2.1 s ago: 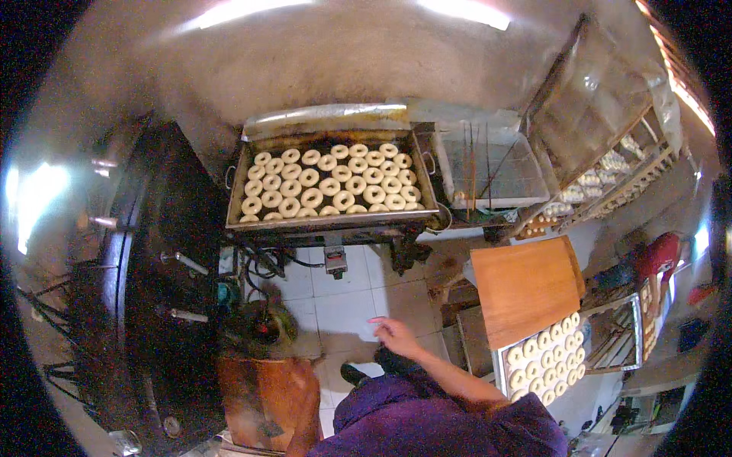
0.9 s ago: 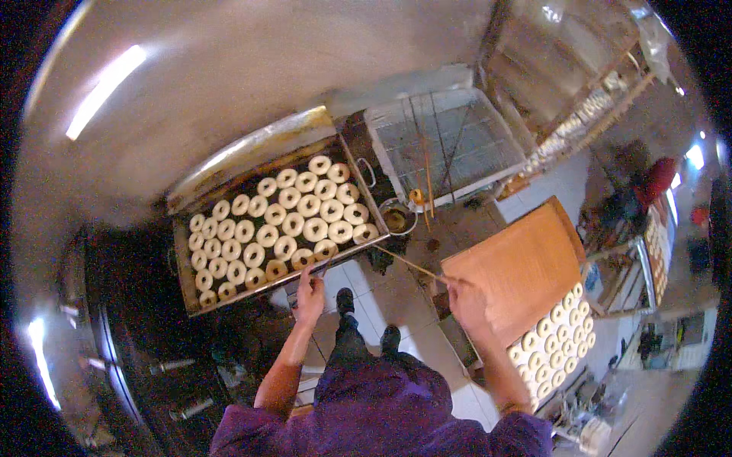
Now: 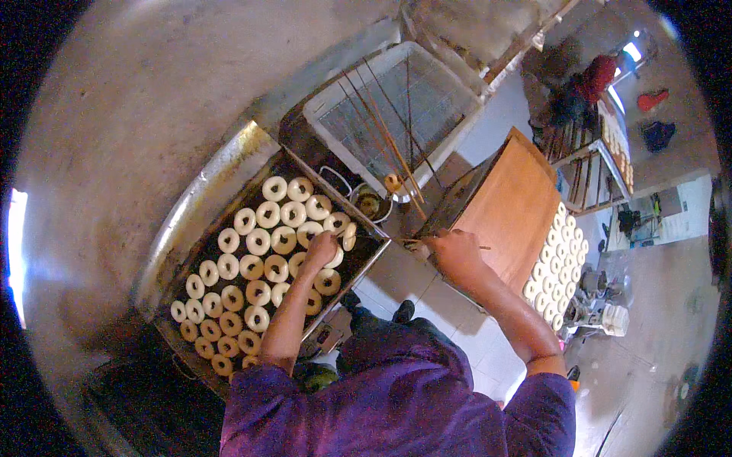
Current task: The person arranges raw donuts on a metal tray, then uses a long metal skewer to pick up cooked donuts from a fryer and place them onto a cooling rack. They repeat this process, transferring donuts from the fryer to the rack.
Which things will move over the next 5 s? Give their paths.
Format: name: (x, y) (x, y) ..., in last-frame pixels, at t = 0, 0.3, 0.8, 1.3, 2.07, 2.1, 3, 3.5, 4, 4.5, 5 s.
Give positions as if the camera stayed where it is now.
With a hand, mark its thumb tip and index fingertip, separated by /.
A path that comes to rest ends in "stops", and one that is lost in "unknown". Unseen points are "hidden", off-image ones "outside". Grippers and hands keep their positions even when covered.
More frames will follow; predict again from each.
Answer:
short wooden stick: (339, 233) (325, 246) (308, 232) (290, 201) (278, 207) (275, 212) (306, 267) (285, 289) (253, 228) (275, 258) (268, 290)
long wooden stick: (421, 241) (419, 246) (391, 236) (367, 228) (356, 222) (358, 228) (381, 247) (322, 218) (330, 228) (339, 249) (298, 205)
ring donut: (300, 189) (300, 189) (300, 189) (300, 189) (288, 184) (285, 185) (280, 180) stops
left hand: (333, 238)/(332, 237) (324, 251)/(323, 246) (306, 240)/(303, 234) (294, 206)/(290, 206) (273, 217)/(272, 216) (275, 223)/(273, 222) (305, 276)/(303, 278) (290, 297)/(283, 292) (253, 236)/(252, 236) (273, 267)/(271, 266) (270, 301)/(266, 296)
right hand: (440, 252)/(432, 246) (436, 258)/(425, 248) (416, 252)/(404, 241) (395, 247)/(387, 239) (381, 244)/(370, 230) (386, 248)/(374, 233) (413, 248)/(399, 242) (361, 228)/(344, 218) (361, 239)/(348, 229) (382, 259)/(365, 250) (335, 219)/(326, 208)

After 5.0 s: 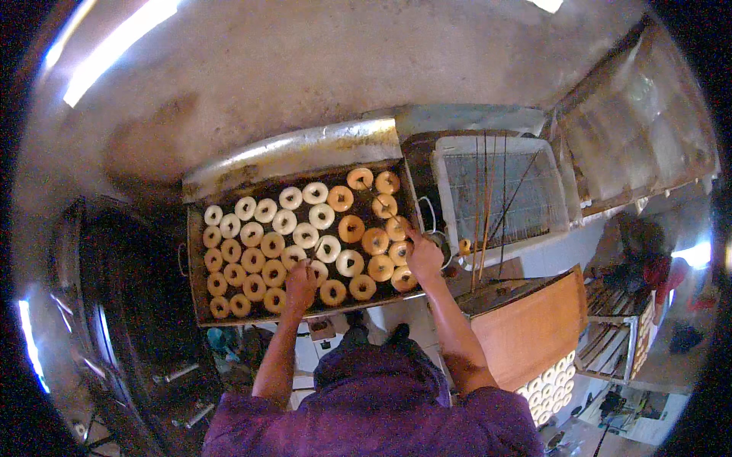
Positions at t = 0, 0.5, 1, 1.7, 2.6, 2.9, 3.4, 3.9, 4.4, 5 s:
short wooden stick: (315, 256) (296, 198) (311, 228) (342, 282) (311, 248) (293, 244) (288, 264) (286, 234) (293, 255) (302, 278)
long wooden stick: (391, 214) (364, 227) (380, 245) (428, 295) (372, 266) (366, 256) (333, 218) (349, 241) (350, 257) (391, 275)
left hand: (310, 265)/(309, 259) (298, 204)/(292, 201) (310, 237)/(307, 233) (341, 291)/(336, 291) (309, 256)/(305, 257) (294, 254)/(290, 256) (288, 275)/(284, 273) (286, 243)/(283, 242) (293, 269)/(289, 265) (306, 285)/(302, 283)
right hand: (410, 246)/(410, 232) (388, 246)/(382, 234) (403, 269)/(395, 253) (450, 301)/(440, 292) (410, 290)/(401, 280) (392, 271)/(381, 260) (357, 235)/(349, 222) (377, 259)/(368, 245) (383, 273)/(371, 261) (425, 288)/(411, 276)

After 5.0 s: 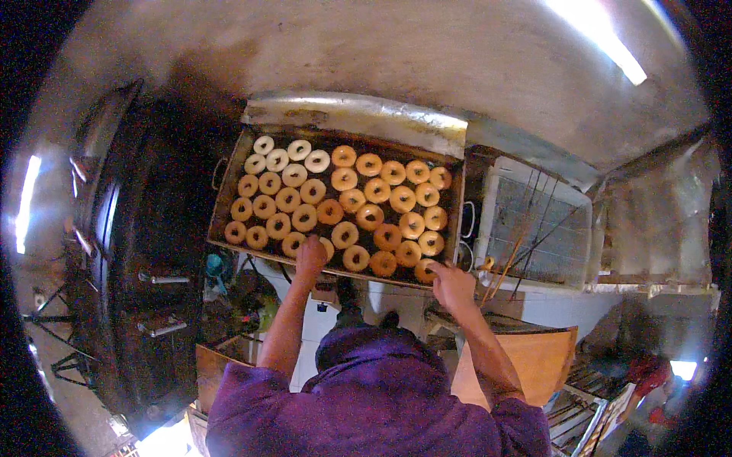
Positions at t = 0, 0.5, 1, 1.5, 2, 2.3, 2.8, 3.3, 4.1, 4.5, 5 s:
short wooden stick: (319, 236) (320, 255) (285, 244) (302, 171) (292, 219) (291, 229) (279, 241) (287, 158) (272, 213) (282, 237) (272, 222)
long wooden stick: (409, 257) (408, 258) (376, 243) (349, 197) (354, 258) (362, 268) (361, 261) (326, 194) (321, 241) (330, 272) (327, 246)
left hand: (321, 245)/(317, 242) (316, 270)/(313, 270) (280, 258)/(279, 250) (298, 179)/(296, 176) (290, 227)/(288, 222) (290, 249)/(290, 242) (275, 250)/(275, 243) (283, 163)/(280, 162) (269, 220)/(266, 219) (278, 245)/(275, 244) (267, 227)/(267, 224)
right hand: (438, 279)/(429, 263) (437, 269)/(427, 263) (411, 277)/(403, 262) (369, 232)/(365, 217) (380, 280)/(373, 266) (392, 295)/(385, 281) (388, 291)/(381, 276) (344, 221)/(342, 208) (349, 274)/(344, 260) (361, 282)/(352, 274) (351, 277)/(345, 261)

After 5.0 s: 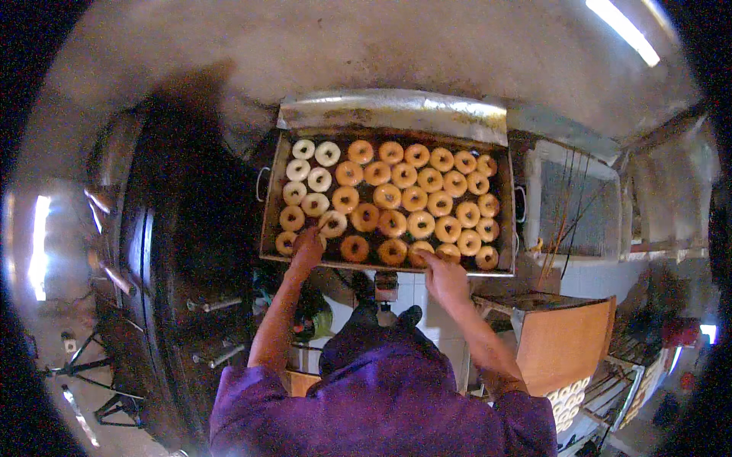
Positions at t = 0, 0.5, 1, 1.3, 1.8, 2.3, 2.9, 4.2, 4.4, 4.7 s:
short wooden stick: (323, 225) (319, 167) (305, 205) (288, 223) (313, 237) (295, 210) (270, 249) (274, 266) (270, 277) (268, 284)
long wooden stick: (400, 241) (376, 190) (372, 227) (392, 242) (379, 251) (360, 230) (360, 232) (339, 232) (338, 243) (335, 235)
left hand: (318, 230)/(316, 227) (315, 176)/(313, 175) (302, 219)/(297, 213) (291, 233)/(287, 225) (313, 243)/(309, 241) (292, 223)/(288, 220) (271, 264)/(269, 263) (275, 284)/(272, 274) (274, 297)/(271, 287) (273, 300)/(269, 291)
right hand: (430, 270)/(421, 254) (400, 214)/(394, 198) (410, 251)/(402, 237) (433, 270)/(424, 255) (423, 274)/(413, 264) (395, 250)/(385, 239) (396, 255)/(385, 243) (372, 239)/(361, 231) (368, 249)/(358, 242) (370, 242)/(353, 233)

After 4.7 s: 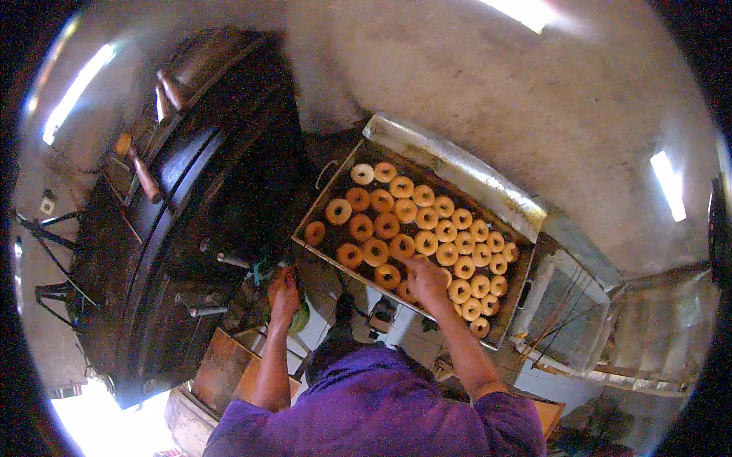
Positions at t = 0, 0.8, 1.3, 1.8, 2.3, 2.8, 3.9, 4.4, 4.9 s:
short wooden stick: (294, 260) (318, 248) (297, 304) (254, 370) (239, 417) (265, 374) (402, 364) (431, 316) (483, 291)
long wooden stick: (385, 250) (393, 242) (404, 276) (306, 341) (266, 375) hidden hidden hidden hidden
long metal skewer: (564, 315) (564, 315) (564, 315) (564, 315) hidden hidden (558, 329) (522, 357) (516, 372)
left hand: (291, 277)/(291, 267) (311, 265)/(312, 256) (289, 318)/(288, 310) (254, 381)/(256, 380) (227, 415)/(227, 409) (261, 380)/(265, 372) (395, 373)/(397, 368) (424, 323)/(423, 320) (478, 289)/(473, 285)
right hand: (411, 271)/(401, 257) (410, 266)/(405, 256) (424, 294)/(420, 283) (316, 372)/(314, 365) (274, 397)/(272, 391) (321, 448)/(321, 433) (534, 373)/(537, 376) (518, 378)/(519, 373) (507, 427)/(510, 413)

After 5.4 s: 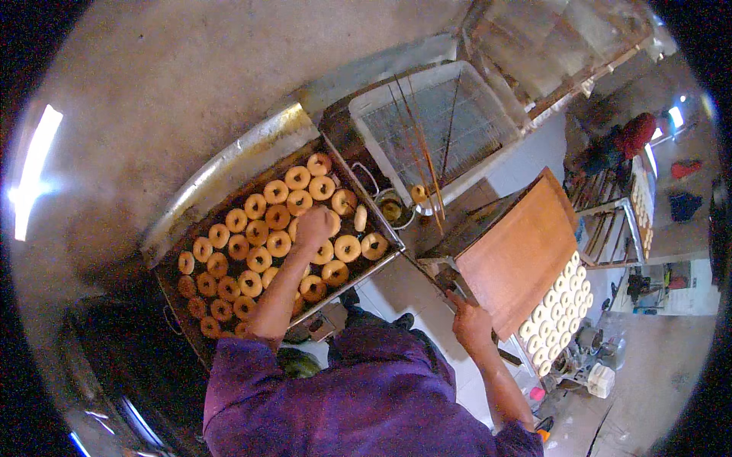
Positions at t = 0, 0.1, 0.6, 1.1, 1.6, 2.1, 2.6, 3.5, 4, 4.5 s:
short wooden stick: (335, 210) (319, 205) (311, 202) (297, 185) (322, 224) (303, 224) (276, 212) (273, 232) (285, 231) (264, 202)
long metal skewer: (414, 264) (411, 260) (389, 242) (375, 229) (410, 252) (383, 250) (355, 233) (364, 237) (384, 246) (376, 245)
left hand: (326, 214)/(322, 216) (313, 207)/(308, 208) (303, 210)/(301, 207) (283, 187)/(282, 189) (310, 234)/(310, 233) (297, 225)/(296, 225) (274, 212)/(274, 211) (264, 232)/(264, 230) (276, 234)/(274, 234) (264, 220)/(261, 223)
right hand: (462, 312)/(452, 295) (459, 305)/(449, 287) (442, 286)/(436, 275) (431, 269)/(421, 258) (459, 267)/(451, 260) (437, 270)/(428, 260) (410, 256)/(404, 245) (425, 248)/(426, 242) (440, 255)/(438, 248) (420, 260)/(418, 253)

